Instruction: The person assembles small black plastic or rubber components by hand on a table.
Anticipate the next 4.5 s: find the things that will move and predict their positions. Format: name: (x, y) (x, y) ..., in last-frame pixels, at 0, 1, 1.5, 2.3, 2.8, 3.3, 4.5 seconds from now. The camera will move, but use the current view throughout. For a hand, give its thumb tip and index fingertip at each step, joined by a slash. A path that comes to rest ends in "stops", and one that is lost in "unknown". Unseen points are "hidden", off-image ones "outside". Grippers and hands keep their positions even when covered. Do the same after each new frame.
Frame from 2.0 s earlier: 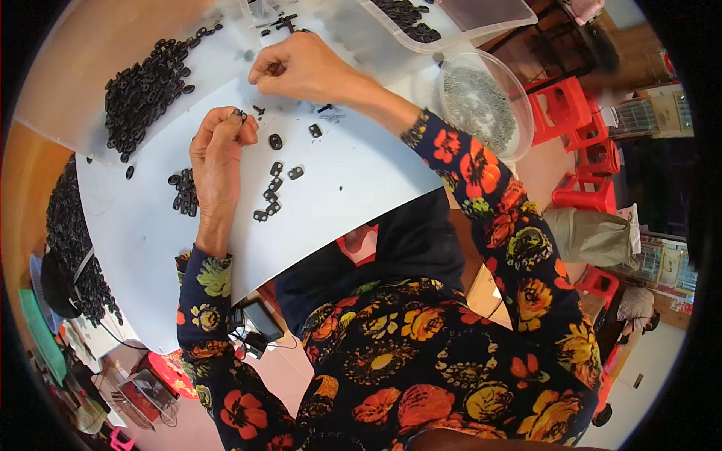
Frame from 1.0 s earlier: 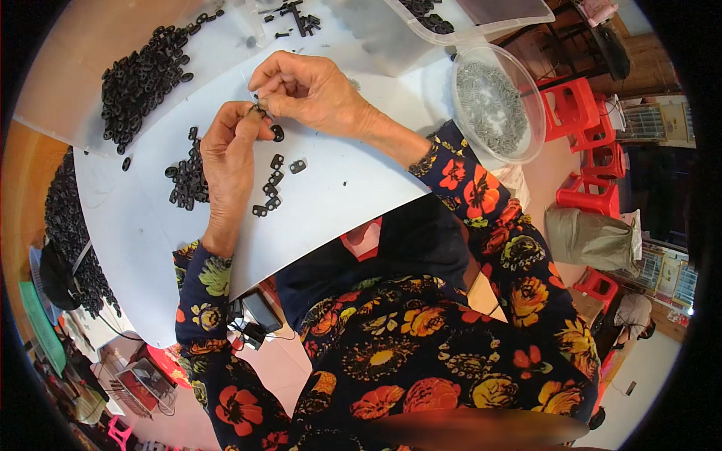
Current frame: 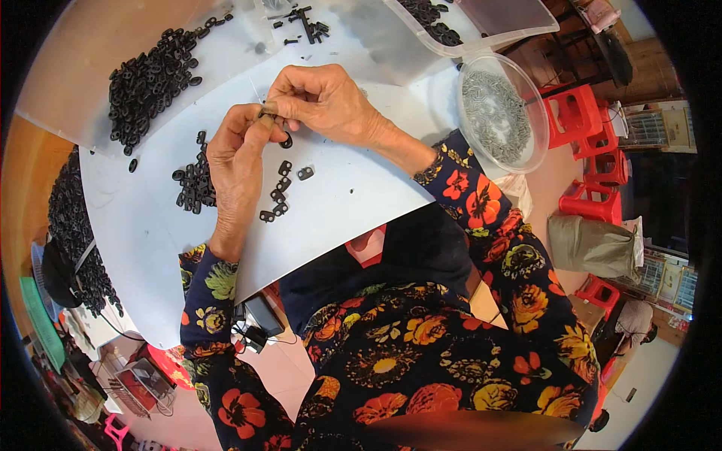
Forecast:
black oval plastic housing: hidden hidden hidden (233, 125) (261, 112) (252, 106) (251, 106)
left hand: (266, 119)/(275, 117) (259, 110)/(274, 112) (159, 159)/(161, 147) (221, 129)/(238, 132) (246, 105)/(271, 118) (244, 108)/(256, 94) (237, 105)/(245, 96)
right hand: (273, 104)/(277, 112) (270, 105)/(272, 103) (282, 86)/(272, 87) (275, 98)/(260, 97) (274, 96)/(260, 102) (268, 105)/(258, 99) (270, 118)/(261, 98)

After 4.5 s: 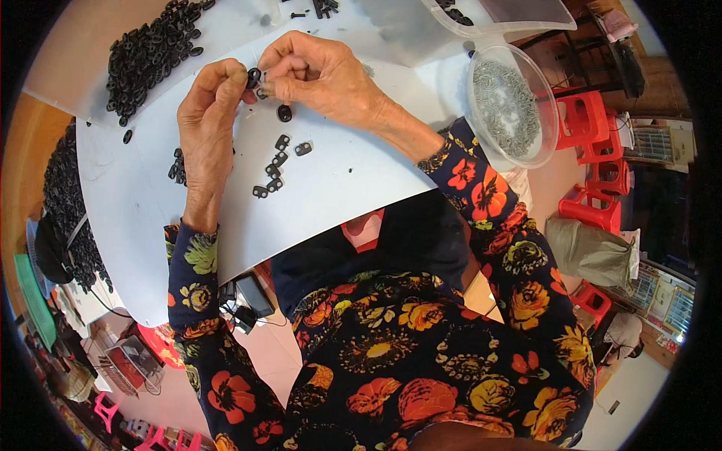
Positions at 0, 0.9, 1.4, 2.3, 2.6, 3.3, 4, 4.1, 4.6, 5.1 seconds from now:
small black plastic slider plate: (262, 92) (258, 92) (266, 86) (273, 90) (273, 84) (278, 85) hidden hidden hidden hidden
black oval plastic housing: (253, 78) (258, 84) (266, 85) (273, 90) (273, 83) (278, 85) hidden hidden hidden hidden
left hand: (239, 75)/(248, 68) (241, 71)/(263, 92) (253, 77)/(268, 96) (258, 79)/(272, 103) (259, 73)/(276, 98) (262, 75)/(275, 104) (199, 67)/(219, 94) (194, 70)/(215, 97) (230, 71)/(247, 103) (258, 77)/(267, 81)
right hand: (272, 91)/(265, 70) (267, 104)/(257, 76) (267, 106)/(270, 79) (270, 104)/(280, 84) (271, 100)/(282, 83) (273, 102)/(285, 88) outside outside (298, 73)/(295, 67) (292, 67)/(287, 59)

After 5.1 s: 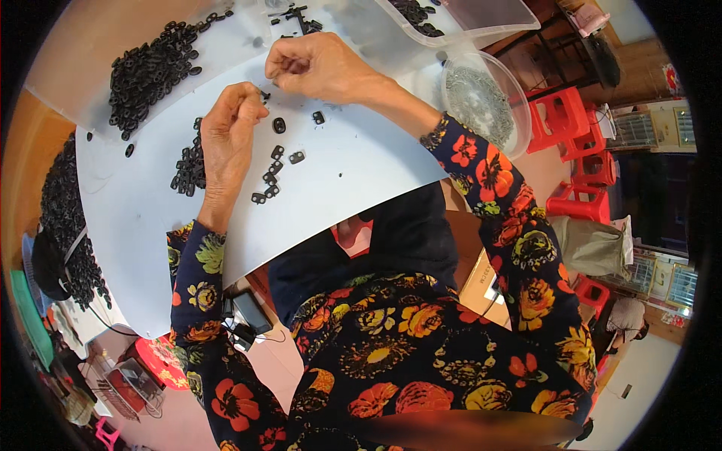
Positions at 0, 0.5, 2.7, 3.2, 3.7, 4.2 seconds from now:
left hand: (252, 95)/(260, 99) (256, 101)/(256, 95) (248, 101)/(259, 107) (241, 97)/(255, 107) (250, 109)/(251, 101) (272, 138)/(267, 126)
right hand: (283, 85)/(278, 77) (268, 93)/(264, 89) (267, 93)/(266, 97) (270, 105)/(273, 103) (292, 84)/(294, 80) (297, 78)/(289, 76)

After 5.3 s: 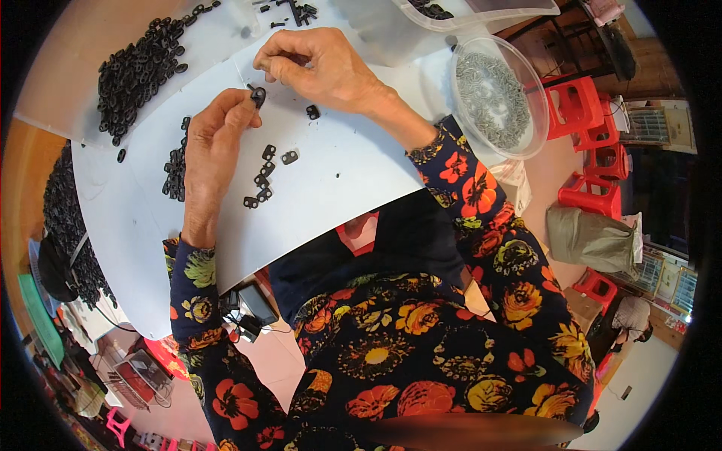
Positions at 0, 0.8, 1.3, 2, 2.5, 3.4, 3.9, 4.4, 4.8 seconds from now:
black oval plastic housing: (258, 97) (256, 114) hidden hidden (269, 134) stops
small black plastic slider plate: (312, 112) (309, 111) (276, 105) (273, 100) (236, 100) (240, 98) (246, 100) (247, 100) (252, 97)
left hand: (249, 102)/(258, 104) (251, 123)/(249, 116) (269, 109)/(277, 116) (261, 104)/(278, 98) (231, 106)/(241, 107) (234, 104)/(246, 109) (238, 104)/(252, 109) (239, 104)/(254, 109) (244, 104)/(261, 107)
right hand: (268, 69)/(264, 66) (315, 110)/(312, 100) (292, 104)/(288, 98) (288, 107)/(279, 97) (322, 66)/(318, 65) (317, 68)/(310, 63) (316, 77)/(320, 78) (294, 85)/(293, 80) (269, 95)/(254, 88)

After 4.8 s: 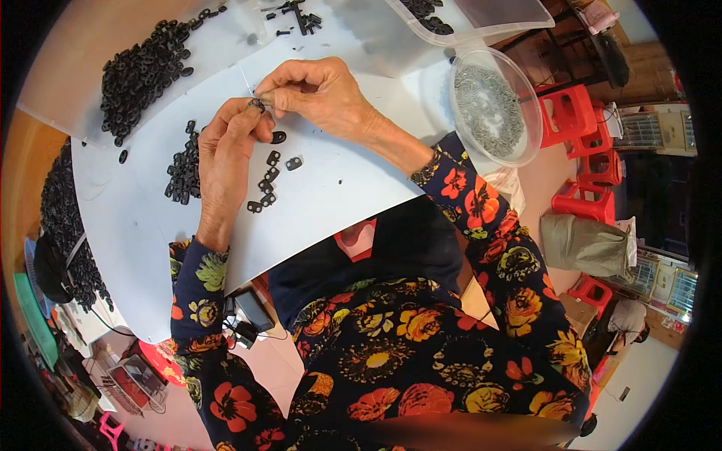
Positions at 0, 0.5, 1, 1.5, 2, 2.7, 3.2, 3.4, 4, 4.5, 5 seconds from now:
left hand: (250, 110)/(266, 114) (249, 110)/(265, 113) (250, 111)/(264, 111) (266, 111)/(276, 115) (262, 111)/(270, 116) (258, 115)/(269, 122) (258, 115)/(266, 130) (259, 114)/(268, 128) stops
right hand: (274, 102)/(260, 95) (274, 98)/(261, 77) (271, 98)/(263, 81) (278, 94)/(269, 81) (279, 99)/(269, 87) (272, 98)/(267, 100) (278, 100)/(263, 86) stops

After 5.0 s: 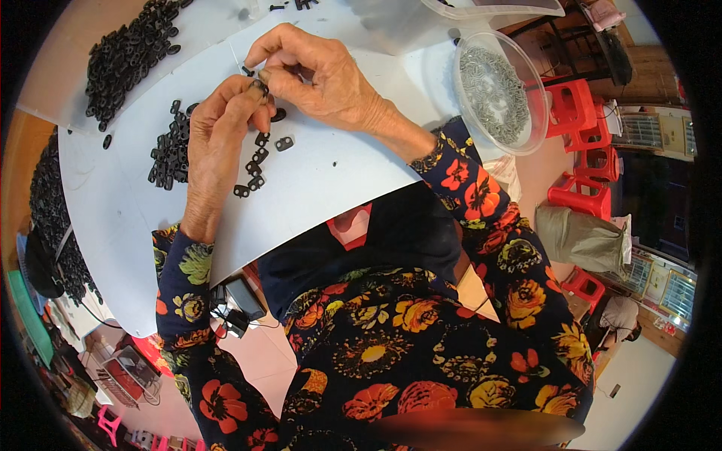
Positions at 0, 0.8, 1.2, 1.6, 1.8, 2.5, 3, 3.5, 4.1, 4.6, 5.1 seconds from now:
black oval plastic housing: (278, 115) (278, 115) (278, 115) (278, 115) (278, 115) (278, 115) (278, 115) (278, 115) (278, 115) (277, 112) (262, 96)
small black plastic slider plate: (259, 87) (253, 83) (253, 87) (257, 86) (255, 83) (257, 84) (255, 83) (252, 77) (248, 73) hidden hidden
left hand: (252, 89)/(266, 105) (249, 87)/(263, 97) (248, 91)/(258, 105) (252, 93)/(260, 104) (253, 94)/(259, 100) (256, 95)/(259, 103) (252, 89)/(264, 95) (245, 83)/(258, 91) (244, 80)/(262, 83) (269, 122)/(266, 108) (261, 107)/(255, 92)
right hand: (268, 79)/(253, 64) (265, 75)/(256, 75) (267, 75)/(253, 71) (267, 76)/(256, 59) (265, 77)/(252, 58) (260, 74)/(263, 82) (259, 73)/(261, 83) (263, 66)/(262, 69) (260, 70)/(260, 76) (279, 54)/(272, 53) (278, 54)/(267, 57)

